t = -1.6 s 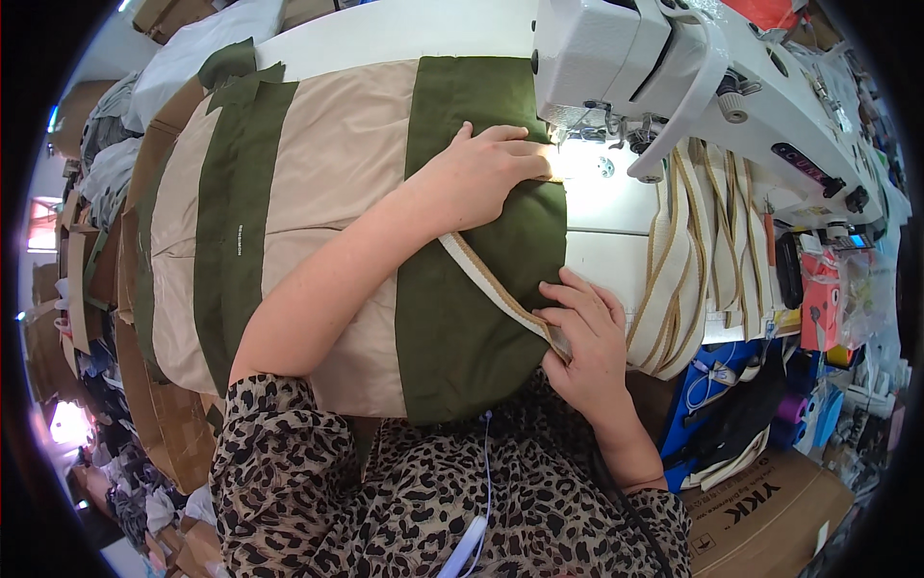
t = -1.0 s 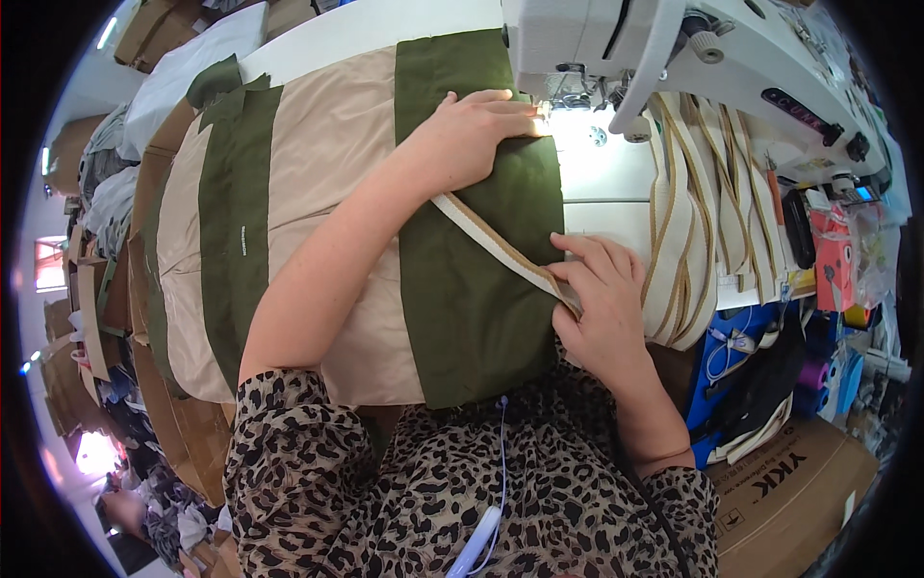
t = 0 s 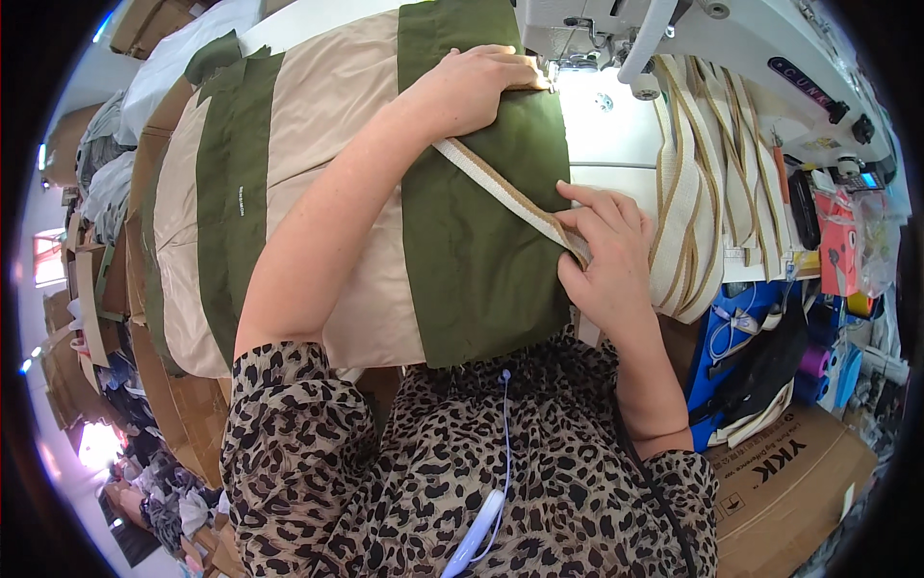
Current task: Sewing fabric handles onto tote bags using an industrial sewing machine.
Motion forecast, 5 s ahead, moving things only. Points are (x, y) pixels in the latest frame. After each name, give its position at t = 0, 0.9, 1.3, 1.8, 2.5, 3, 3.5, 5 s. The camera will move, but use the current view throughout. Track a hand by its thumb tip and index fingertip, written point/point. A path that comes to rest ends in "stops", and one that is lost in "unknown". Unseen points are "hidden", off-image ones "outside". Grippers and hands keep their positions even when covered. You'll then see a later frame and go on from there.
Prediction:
green and beige tote bag panel: (375, 188) (370, 189) (370, 189) (373, 181) (376, 183) (359, 151) (362, 136) (366, 115)
white handle strap with tan edges: (453, 150) (369, 167) (358, 156) (343, 156) (346, 161) (333, 127) (337, 114) (340, 93)
left hand: (496, 83)/(530, 79) (376, 203)/(390, 186) (527, 252)/(554, 234) (517, 229)/(540, 213) (525, 231)/(558, 214) (511, 182)/(543, 168) (512, 167)/(539, 154) (514, 145)/(539, 137)
right hand: (567, 255)/(561, 225) (605, 243)/(596, 237) (608, 244)/(599, 224) (579, 296)/(563, 263) (575, 300)/(564, 266) (565, 258)/(553, 224) (568, 243)/(555, 210) (580, 238)/(556, 206)

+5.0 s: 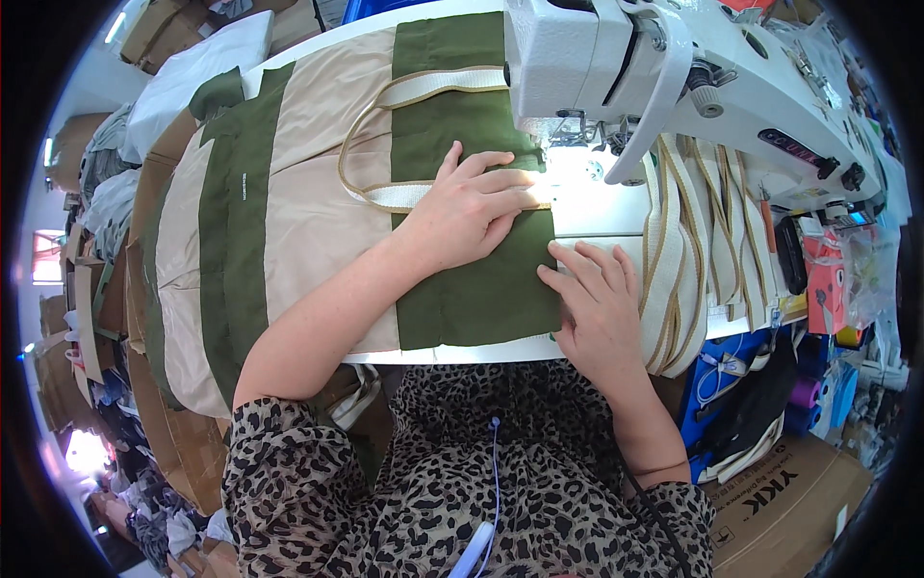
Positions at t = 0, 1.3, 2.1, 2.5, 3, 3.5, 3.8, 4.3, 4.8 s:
green and beige tote bag panel: (368, 179) (374, 178) (381, 179) (390, 178) (312, 293) (275, 338) (305, 342) (214, 435) (265, 465)
white handle strap with tan edges: (344, 153) (351, 138) (353, 121) (358, 119) (293, 260) (262, 310) (327, 349) (407, 340) (288, 394)
left hand: (509, 211)/(533, 203) (512, 189)/(533, 180) (506, 152)/(529, 147) (509, 153)/(529, 146) (482, 279)/(503, 264) (346, 272)/(313, 226) (274, 274)/(224, 254) (227, 328)/(219, 306) (225, 503)/(225, 499)
right hand: (570, 303)/(548, 273) (558, 310)/(554, 269) (549, 290)/(554, 247) (548, 289)/(556, 247) (575, 285)/(578, 265) (492, 335)/(490, 295) (416, 346)/(391, 302) (538, 370)/(546, 280) (366, 399)/(360, 378)

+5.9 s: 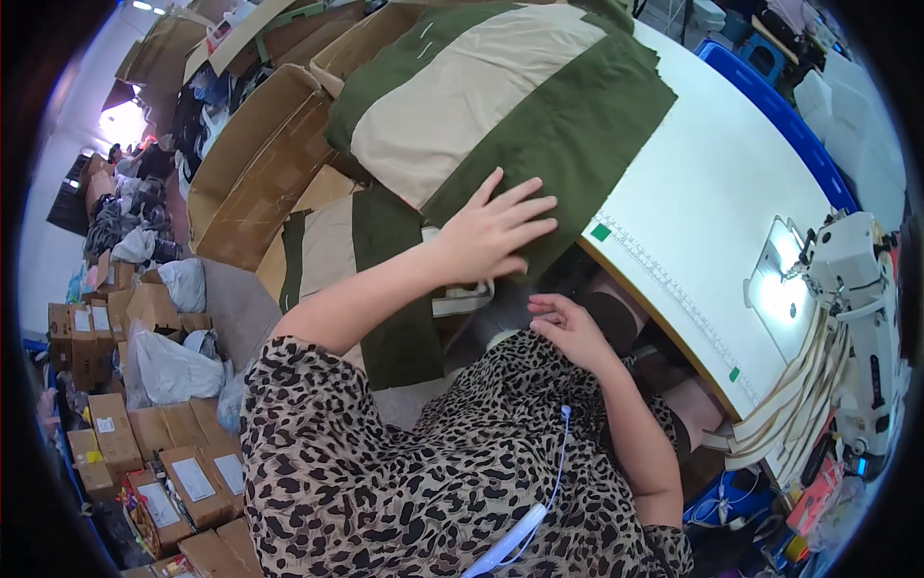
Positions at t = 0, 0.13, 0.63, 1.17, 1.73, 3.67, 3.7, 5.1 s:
green and beige tote bag panel: (484, 123) (486, 113) (531, 158) (597, 215) (621, 218) (635, 221) stops
white handle strap with tan edges: hidden hidden hidden hidden (772, 389) (671, 279) (670, 282) (660, 294)
left hand: (522, 262)/(545, 226) (526, 228)/(540, 203) (621, 287)/(622, 283) (688, 291)/(723, 247) (725, 293)/(754, 252) (736, 295)/(737, 278) (736, 291)/(740, 277) (725, 290)/(741, 294)
right hand: (534, 326)/(532, 299) (550, 332)/(546, 302) (682, 313)/(703, 274) (678, 389)/(683, 372) (790, 364)/(813, 374) (678, 406)/(698, 379) (674, 407)/(696, 377) (672, 389)/(694, 363)

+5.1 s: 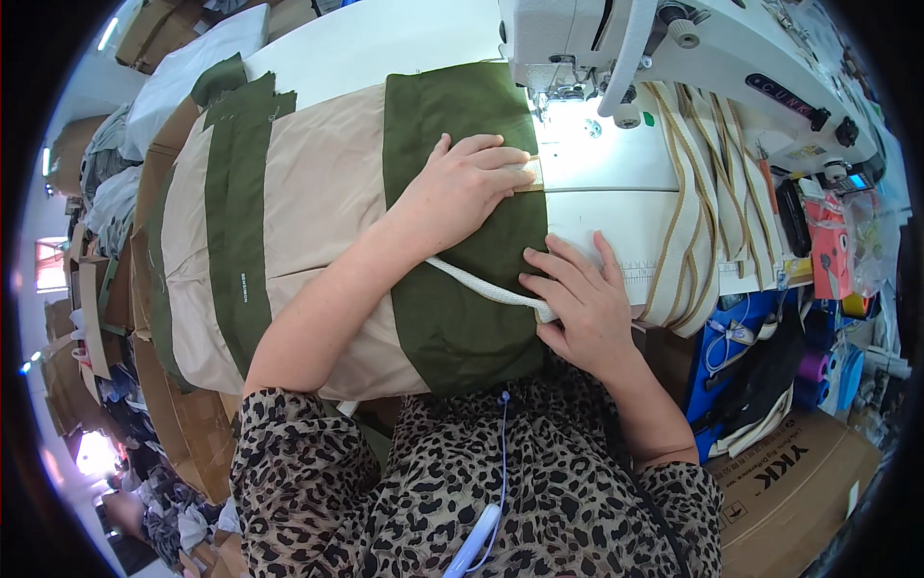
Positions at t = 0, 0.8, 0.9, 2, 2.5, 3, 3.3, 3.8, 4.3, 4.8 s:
green and beige tote bag panel: (361, 243) (367, 220) (367, 220) (370, 217) (368, 217) (371, 213) (373, 208) (374, 210) (363, 221) (363, 221)
white handle strap with tan edges: (440, 266) (447, 226) (446, 224) (452, 210) (452, 213) (448, 195) (447, 180) (449, 178) (444, 173) (364, 218)
left hand: (505, 192)/(526, 177) (513, 164)/(531, 151) (513, 164)/(531, 151) (518, 148)/(533, 138) (517, 148)/(532, 137) (513, 132)/(530, 123) (511, 120)/(528, 113) (512, 116)/(527, 108) (532, 254)/(552, 230) (371, 198)/(360, 199)
right hand: (541, 316)/(530, 283) (545, 289)/(537, 249) (545, 290)/(538, 250) (556, 273)/(549, 238) (556, 278)/(549, 247) (557, 267)/(550, 235) (554, 253)/(547, 221) (558, 246)/(549, 216) (569, 282)/(559, 237) (607, 251)/(603, 251)

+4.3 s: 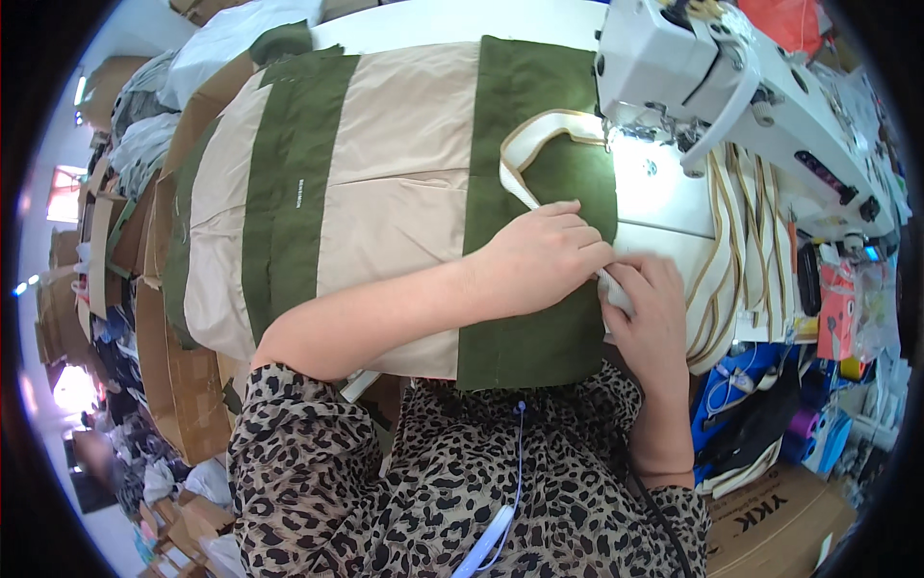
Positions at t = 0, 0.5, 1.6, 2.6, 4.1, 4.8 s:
green and beige tote bag panel: (433, 210) (433, 210) (446, 203) (425, 174) (440, 141) (442, 140)
white handle strap with tan edges: (514, 179) (434, 204) (429, 170) (410, 139) (425, 110) (426, 107)
left hand: (581, 270)/(604, 251) (440, 187)/(432, 185) (564, 272)/(601, 260) (551, 221)/(579, 210) (564, 198)/(589, 188) (565, 192)/(591, 182)
right hand: (609, 302)/(609, 259) (648, 280)/(647, 279) (610, 335)/(595, 310) (579, 311)/(591, 276) (585, 290)/(597, 255) (584, 289)/(598, 250)

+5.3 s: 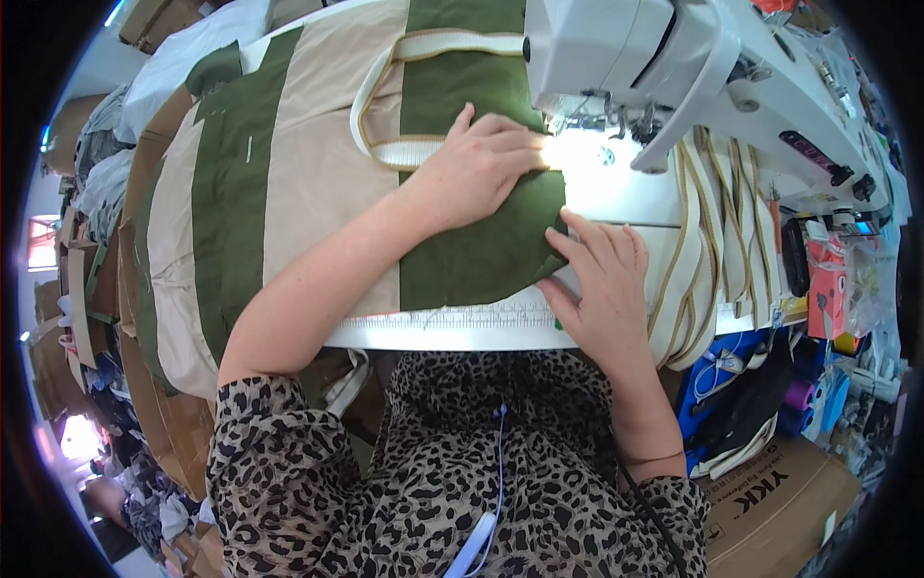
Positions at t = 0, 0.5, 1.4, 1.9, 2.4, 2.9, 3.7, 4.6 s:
green and beige tote bag panel: (375, 152) (380, 149) (383, 139) (383, 138) (346, 227) (369, 229) (344, 288) (243, 330)
white handle strap with tan edges: (360, 104) (367, 103) (370, 81) (371, 82) (330, 202) (364, 225) (514, 207) (451, 237)
left hand: (517, 169)/(541, 160) (518, 173)/(546, 168) (514, 136)/(545, 130) (515, 136)/(540, 128) (478, 271)/(532, 251) (252, 215)/(226, 208) (273, 235)/(253, 235) (170, 313)/(171, 317)
right hand: (546, 287)/(556, 237) (555, 289)/(557, 270) (561, 268)/(565, 236) (560, 268)/(564, 241) (560, 320)/(562, 308) (389, 277)/(369, 211) (523, 265)/(492, 196) (475, 306)/(422, 234)

